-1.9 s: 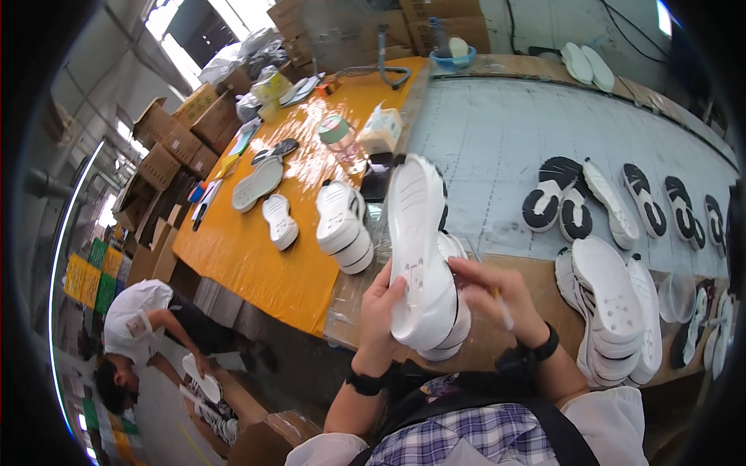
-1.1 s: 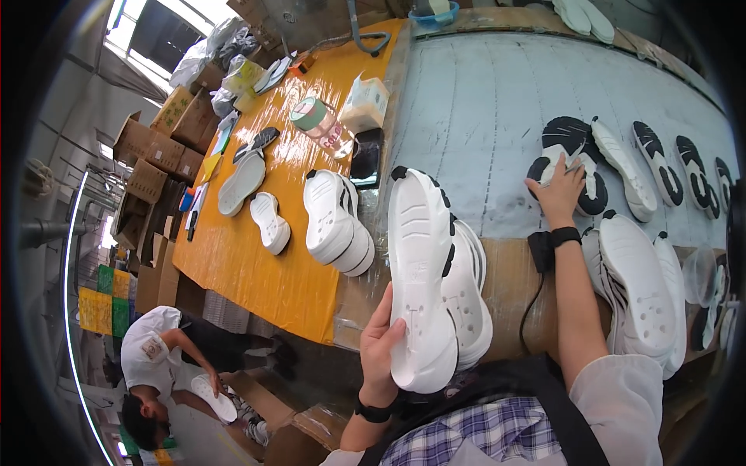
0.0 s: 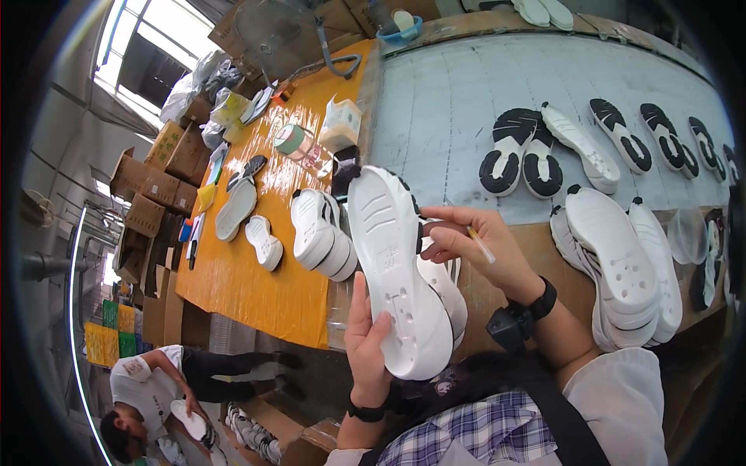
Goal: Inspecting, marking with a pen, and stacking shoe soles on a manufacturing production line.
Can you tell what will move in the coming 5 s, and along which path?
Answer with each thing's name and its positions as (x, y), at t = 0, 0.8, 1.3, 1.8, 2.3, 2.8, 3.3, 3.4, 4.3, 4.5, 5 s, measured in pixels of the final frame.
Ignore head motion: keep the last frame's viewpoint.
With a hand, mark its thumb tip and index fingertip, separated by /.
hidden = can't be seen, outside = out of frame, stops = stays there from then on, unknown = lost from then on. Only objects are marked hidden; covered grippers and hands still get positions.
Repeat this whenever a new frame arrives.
white shoe sole with black tread: (396, 274) (432, 289) (432, 289) (432, 289) (432, 289) (426, 312) (419, 336) (388, 348) (442, 324) (456, 317) (466, 315)
white shoe sole with black tread: (508, 151) (468, 147) (397, 235) (379, 199) (377, 261) (431, 270) (377, 325) (356, 349) (420, 353) (459, 343) (462, 341)
stack of white shoe soles: (446, 303) (446, 303) (446, 303) (446, 303) (446, 303) (446, 303) (422, 316) (408, 326) (451, 299) (471, 294) (478, 292)
left hand: (390, 315)/(367, 276) (370, 241)/(353, 215) (246, 214)/(280, 203) (313, 230)/(306, 178) (361, 270)/(367, 234) (426, 260)/(418, 237) (374, 320)/(393, 307) (364, 345)/(380, 326) (418, 352)/(413, 315) (453, 347)/(466, 330) (445, 368)/(414, 344)
right hand: (440, 239)/(426, 216) (535, 153)/(511, 136) (490, 249)/(490, 199) (499, 259)/(472, 210) (448, 294)/(432, 225) (492, 260)/(495, 234) (451, 313)/(452, 276) (455, 291)/(454, 279) (544, 243)/(514, 237) (543, 253)/(521, 250) (524, 241)/(507, 243)

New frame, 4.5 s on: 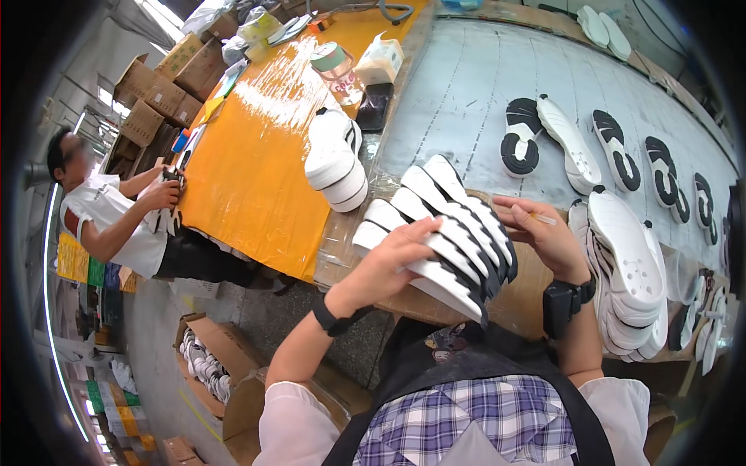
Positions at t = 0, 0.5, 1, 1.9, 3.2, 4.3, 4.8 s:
white shoe sole with black tread: (425, 239) (434, 250) (416, 261) hidden hidden hidden hidden
white shoe sole with black tread: (422, 270) (425, 277) (405, 286) (438, 275) hidden hidden hidden
stack of white shoe soles: (443, 235) (449, 240) (434, 241) (504, 229) (242, 142) stops
white shoe sole with black tread: (568, 143) (568, 143) (568, 143) (568, 143) (568, 143) (568, 143) (526, 126)
left hand: (416, 273)/(431, 258) (404, 296)/(380, 266) (427, 288)/(410, 263) (479, 314)/(451, 274) (200, 172)/(216, 158) unknown
right hand: (516, 205)/(497, 202) (501, 199)/(486, 199) (491, 267)/(486, 210) (517, 251)/(519, 217) (501, 170)/(483, 169) (567, 239)/(543, 234) (528, 136)/(539, 126)

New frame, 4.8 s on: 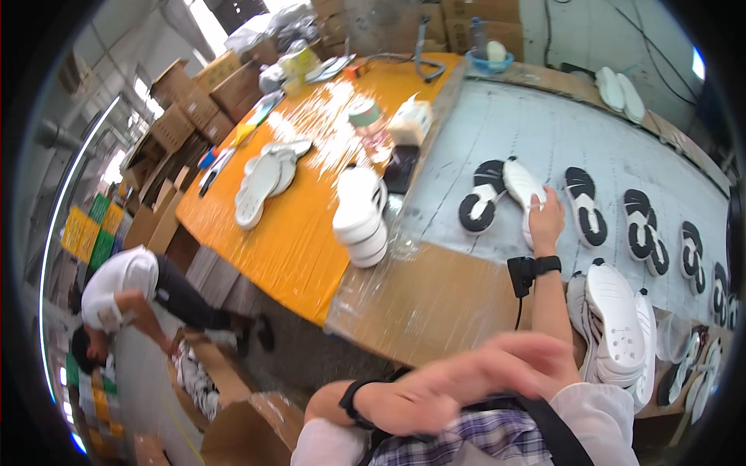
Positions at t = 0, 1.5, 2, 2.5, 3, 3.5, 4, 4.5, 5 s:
white shoe sole with black tread: (527, 196) (441, 199) (440, 220) (440, 220) (440, 220) (440, 220) (440, 220) (448, 212) (407, 256)
black-seated stool with white frame: hidden (492, 446) (492, 446) (496, 448) (479, 455) (481, 457) hidden hidden hidden
left hand: (428, 416)/(532, 384) (369, 257)/(379, 252) (386, 297)/(392, 288) (381, 298)/(387, 293) (383, 301)/(389, 297) (386, 301)/(390, 298) (393, 308)/(398, 305) (390, 308)/(397, 304) (347, 252)/(351, 238)
right hand: (528, 205)/(539, 195) (444, 222)/(448, 219) (596, 455)/(600, 428) (473, 452)/(478, 463) outside outside (489, 451)/(481, 440) (454, 224)/(474, 216) (435, 279)/(434, 267)

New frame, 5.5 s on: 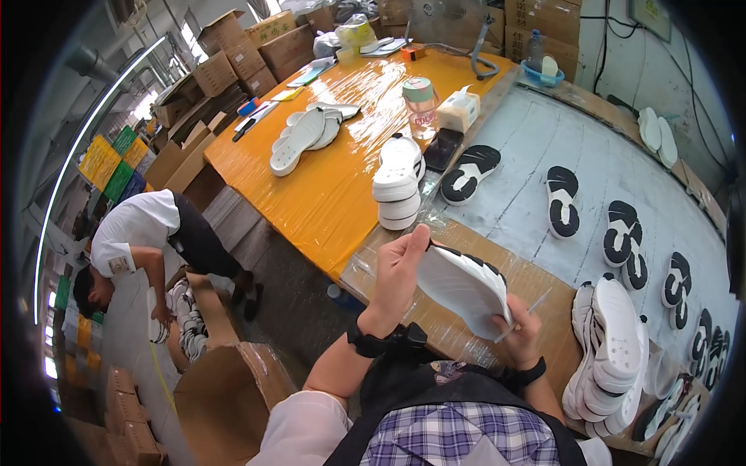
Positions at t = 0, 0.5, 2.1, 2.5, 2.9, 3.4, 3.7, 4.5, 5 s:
white shoe sole with black tread: (464, 288) (480, 263) (506, 315) (506, 315) (506, 315) (506, 315) (506, 315) (506, 315) hidden
white shoe sole with black tread: (470, 174) (470, 174) (470, 174) (531, 238) (531, 229) (500, 251) (488, 265) (497, 291) (480, 305)
left hand: (421, 233)/(443, 247) (479, 274)/(468, 242) (498, 250)/(509, 249) (500, 252)/(506, 252) (481, 259)/(487, 257) (453, 171)/(465, 158) (439, 178)/(457, 178) (486, 319)/(496, 300) (476, 327)/(476, 302)
right hand: (494, 316)/(504, 297) (506, 287)/(490, 289) (555, 284)/(554, 269) (561, 257)/(586, 251) (551, 258)/(565, 245) (542, 319)/(540, 296) (531, 322)/(545, 288) (537, 329)/(545, 303) (524, 210)/(529, 205)

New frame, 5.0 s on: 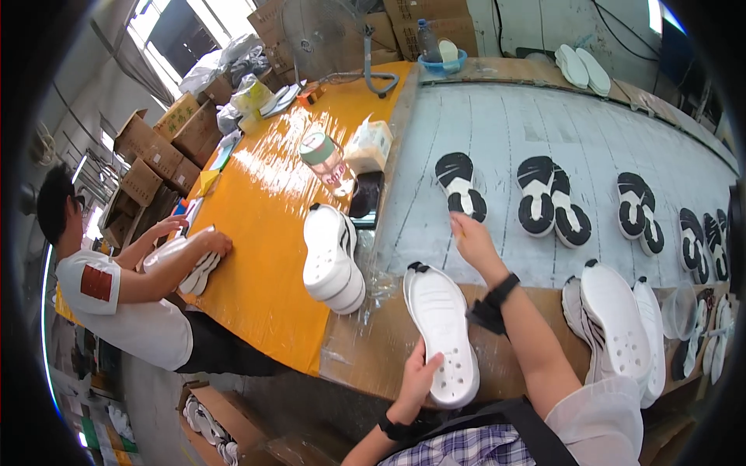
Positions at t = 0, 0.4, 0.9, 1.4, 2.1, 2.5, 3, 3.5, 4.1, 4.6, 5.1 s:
white shoe sole with black tread: (441, 332) (451, 348) (451, 348) (451, 348) hidden hidden hidden hidden hidden hidden hidden
white shoe sole with black tread: (460, 188) (482, 188) (420, 358) (443, 346) (439, 340) (454, 356) stops
white shoe sole with black tread: (535, 195) (535, 195) (535, 195) (535, 195) (535, 195) (524, 186) (454, 282) (463, 331) (483, 416) (511, 396) outside
left hand: (442, 355)/(435, 331) (435, 345)/(409, 324) (314, 310)/(349, 317) (374, 322)/(384, 282) (434, 357)/(420, 326) (428, 349)/(418, 324) (332, 246)/(341, 226) (316, 270)/(364, 252) (355, 429)/(415, 435) outside/(468, 422) (497, 425)/(414, 374)
right hand: (447, 227)/(452, 219) (487, 211)/(505, 192) (491, 370)/(503, 328) (504, 361)/(488, 329) (490, 266)/(492, 244) (512, 221)/(522, 193) (563, 290)/(528, 269) (527, 335)/(547, 282) (522, 338)/(549, 317) (522, 344)/(544, 312) unknown

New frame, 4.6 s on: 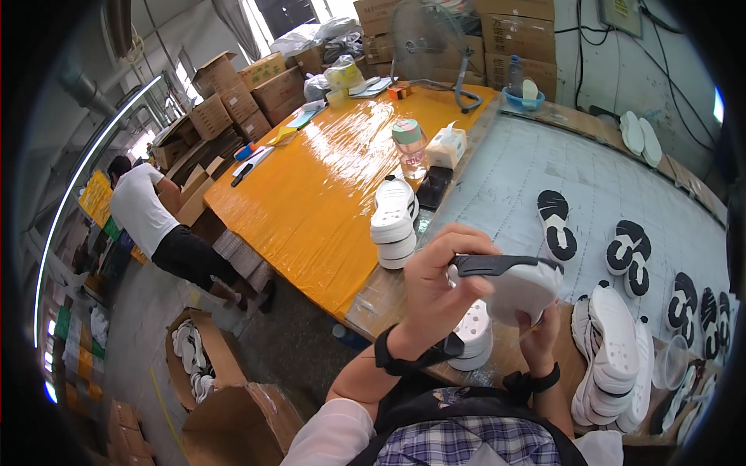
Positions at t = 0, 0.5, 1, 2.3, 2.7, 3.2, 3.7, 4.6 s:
white shoe sole with black tread: (513, 283) (519, 293) (532, 305) (562, 335) (574, 345) (586, 358) (589, 343) (515, 285)
left hand: (495, 269)/(492, 253) (507, 256)/(479, 197) (508, 272)/(488, 217) (540, 287)/(551, 255) (536, 288)/(555, 267) (562, 298)/(572, 299) (553, 242)/(575, 229) (469, 294)/(480, 269)
right hand: (521, 312)/(542, 284) (596, 335)/(572, 275) (556, 302)/(579, 248) (556, 317)/(588, 276) (556, 333)/(590, 288) (569, 340)/(603, 309) (604, 305)/(600, 266) (544, 345)/(541, 297)

